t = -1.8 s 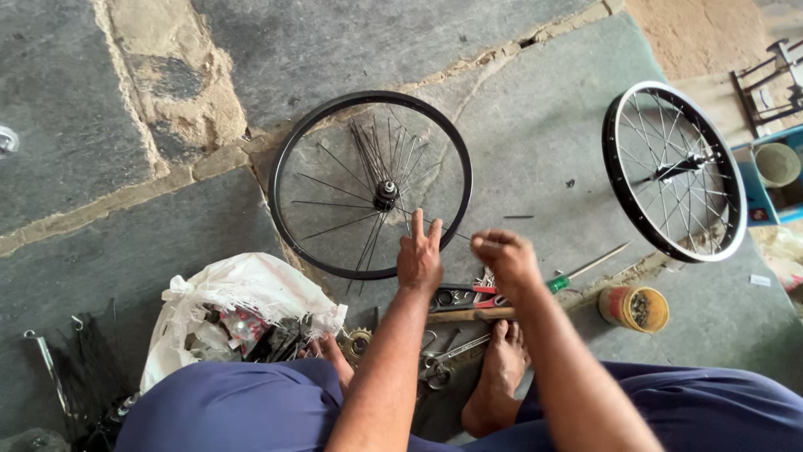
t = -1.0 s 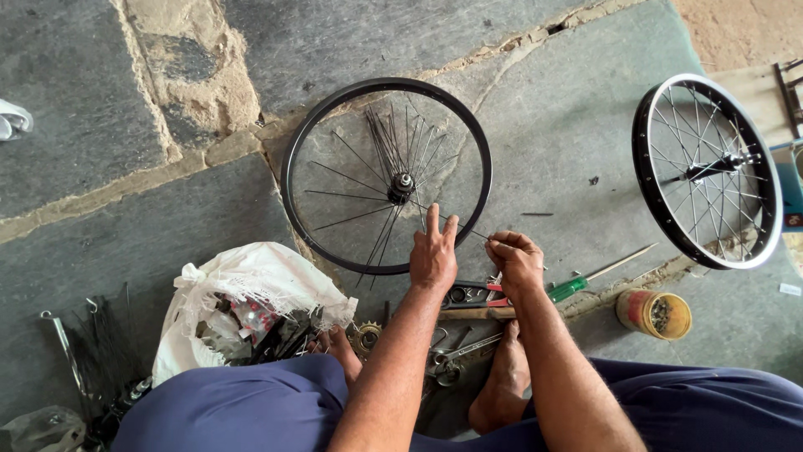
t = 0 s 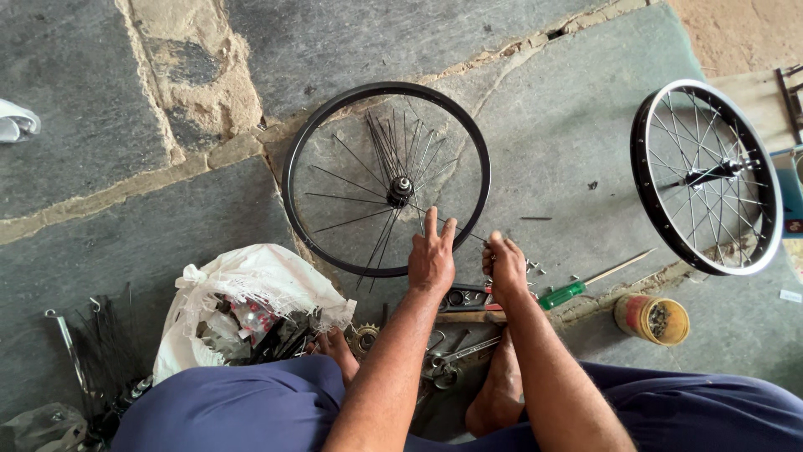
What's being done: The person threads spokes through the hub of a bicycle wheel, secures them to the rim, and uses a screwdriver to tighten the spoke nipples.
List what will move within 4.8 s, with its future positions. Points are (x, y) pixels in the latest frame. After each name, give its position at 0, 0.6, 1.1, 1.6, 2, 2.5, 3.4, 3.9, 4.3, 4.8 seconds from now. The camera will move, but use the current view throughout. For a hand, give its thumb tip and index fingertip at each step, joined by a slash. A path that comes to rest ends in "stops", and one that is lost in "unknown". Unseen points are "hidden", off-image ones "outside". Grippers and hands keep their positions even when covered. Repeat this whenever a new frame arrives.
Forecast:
partly laced black bicycle wheel: (386, 180) (386, 180) (384, 180) (382, 179) (395, 161) (394, 169) stops
left hand: (437, 252)/(449, 220) (436, 252)/(448, 218) (435, 252)/(446, 218) (433, 252)/(444, 218) (468, 251)/(450, 225) (468, 242)/(457, 236) stops
right hand: (496, 232)/(489, 245) (489, 230)/(485, 247) (487, 232)/(485, 241) (495, 229)/(480, 245) (502, 195)/(494, 209) (502, 260)/(500, 254) (487, 261)/(484, 255) (486, 259)/(485, 257) (482, 248)/(478, 259) (481, 250)/(479, 259)

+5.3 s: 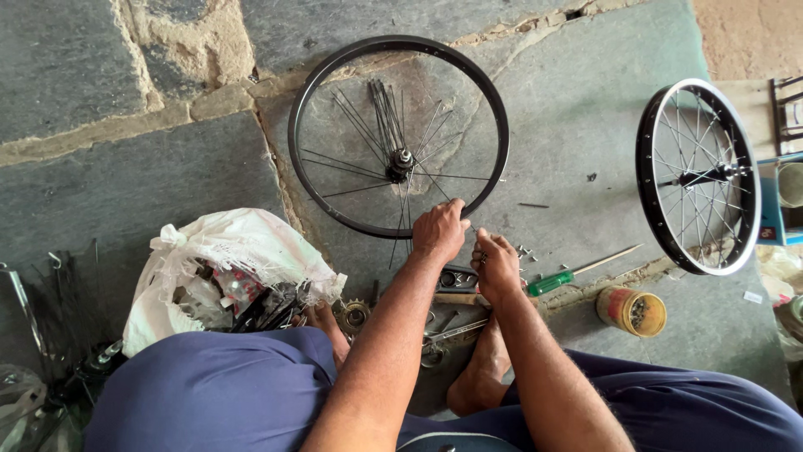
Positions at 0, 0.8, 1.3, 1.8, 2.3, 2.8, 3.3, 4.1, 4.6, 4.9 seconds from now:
partly laced black bicycle wheel: (398, 137) (403, 176) (404, 181) (404, 182) (406, 187) (399, 195) (402, 195) (401, 196) (398, 187) (396, 186)
left hand: (468, 219)/(458, 208) (475, 212)/(463, 204) (421, 189)/(425, 190) (430, 186)/(431, 189) (418, 190)/(417, 193) (418, 191)/(415, 197) (427, 189)/(417, 206) (382, 177)/(357, 184) (449, 237)/(449, 245) (449, 231)/(455, 239)
right hand: (484, 227)/(482, 237) (484, 219)/(477, 224) (482, 230)/(481, 236) (468, 242)/(476, 242) (467, 253)/(483, 252) (453, 264)/(466, 262) (458, 266)/(473, 263) (458, 264)/(471, 263) (461, 254)/(470, 251) (456, 253)/(469, 251)

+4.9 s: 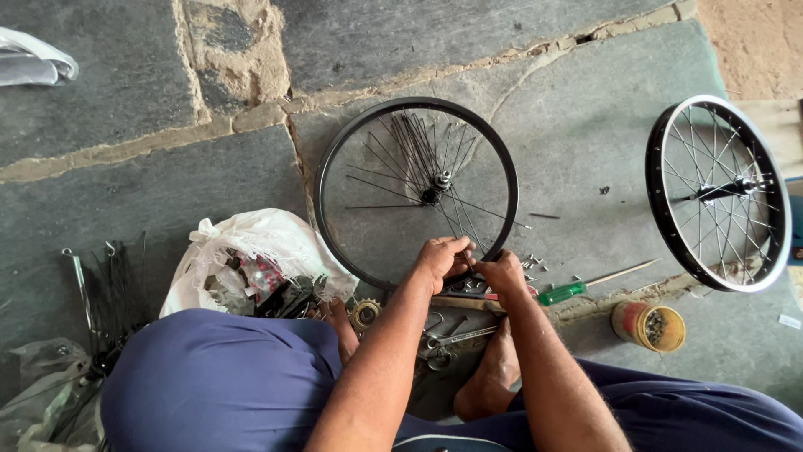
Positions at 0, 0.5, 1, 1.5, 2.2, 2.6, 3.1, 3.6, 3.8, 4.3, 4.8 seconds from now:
left hand: (465, 240)/(470, 248) (466, 258)/(453, 249) (483, 249)/(476, 254) (491, 242)/(487, 248) (494, 247)/(487, 254) (495, 230)/(493, 239) (498, 233)/(496, 241) stops
right hand: (471, 262)/(484, 261) (487, 263)/(499, 262) (534, 240)/(528, 238) (534, 249)/(533, 245) (524, 252)/(530, 253) (525, 256)/(525, 256) (517, 257)/(517, 251) (516, 256)/(516, 251) (517, 251)/(512, 253) (522, 244)/(509, 257) (527, 247)/(514, 260)

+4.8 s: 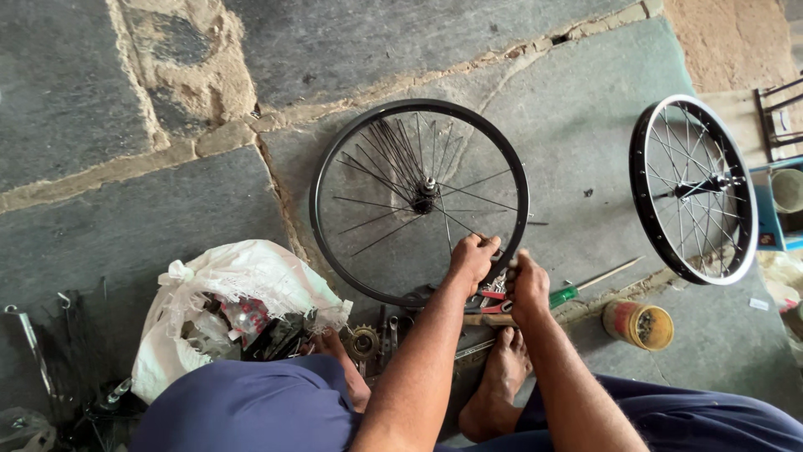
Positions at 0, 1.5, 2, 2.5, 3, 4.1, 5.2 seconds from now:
left hand: (499, 238)/(494, 245) (498, 244)/(502, 249) (502, 240)/(502, 243) (502, 238)/(487, 249) (486, 246)/(476, 251) (491, 243)/(479, 239) (495, 253)/(481, 240)
right hand: (523, 252)/(512, 266) (508, 259)/(505, 255) (515, 266)/(513, 254) (515, 263)/(514, 264) (525, 249)/(521, 246) (500, 274)/(498, 272) (499, 267)/(499, 259)

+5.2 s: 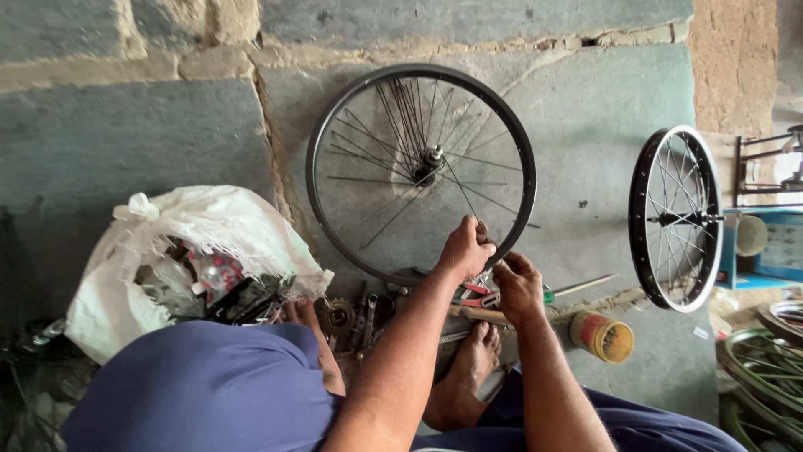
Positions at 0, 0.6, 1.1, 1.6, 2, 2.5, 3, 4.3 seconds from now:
left hand: (495, 245)/(481, 231) (495, 244)/(484, 228) (499, 237)/(498, 231) (499, 262)/(492, 250) (507, 261)/(491, 248) (501, 259)/(489, 248) (489, 263)/(487, 246) (481, 265)/(488, 237)

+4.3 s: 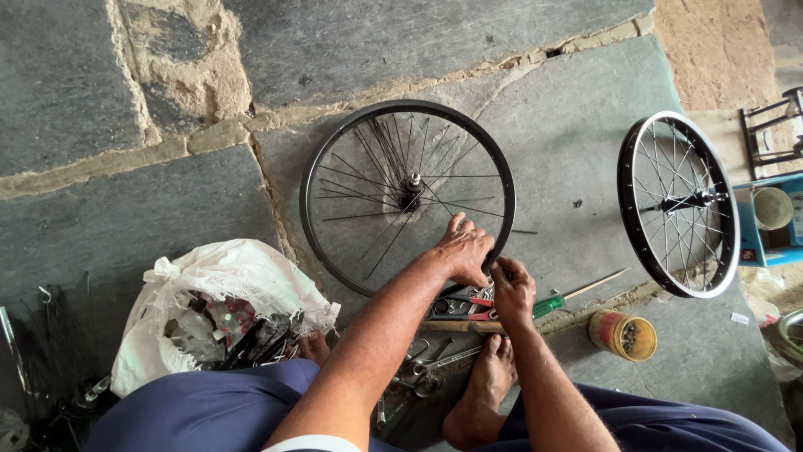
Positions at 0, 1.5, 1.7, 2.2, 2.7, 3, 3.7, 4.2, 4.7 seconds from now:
left hand: (473, 284)/(479, 256) (487, 260)/(487, 259) (491, 254)/(481, 261) (489, 249)/(480, 254) (441, 247)/(432, 246) (454, 230)/(447, 202) (408, 216)/(404, 206) (394, 197)/(393, 206) (388, 195)/(390, 191)
right hand: (493, 265)/(495, 261) (494, 272)/(489, 265) (494, 272)/(488, 265) (493, 270)/(487, 263) (494, 268)/(485, 263) (491, 268)/(482, 265) stops

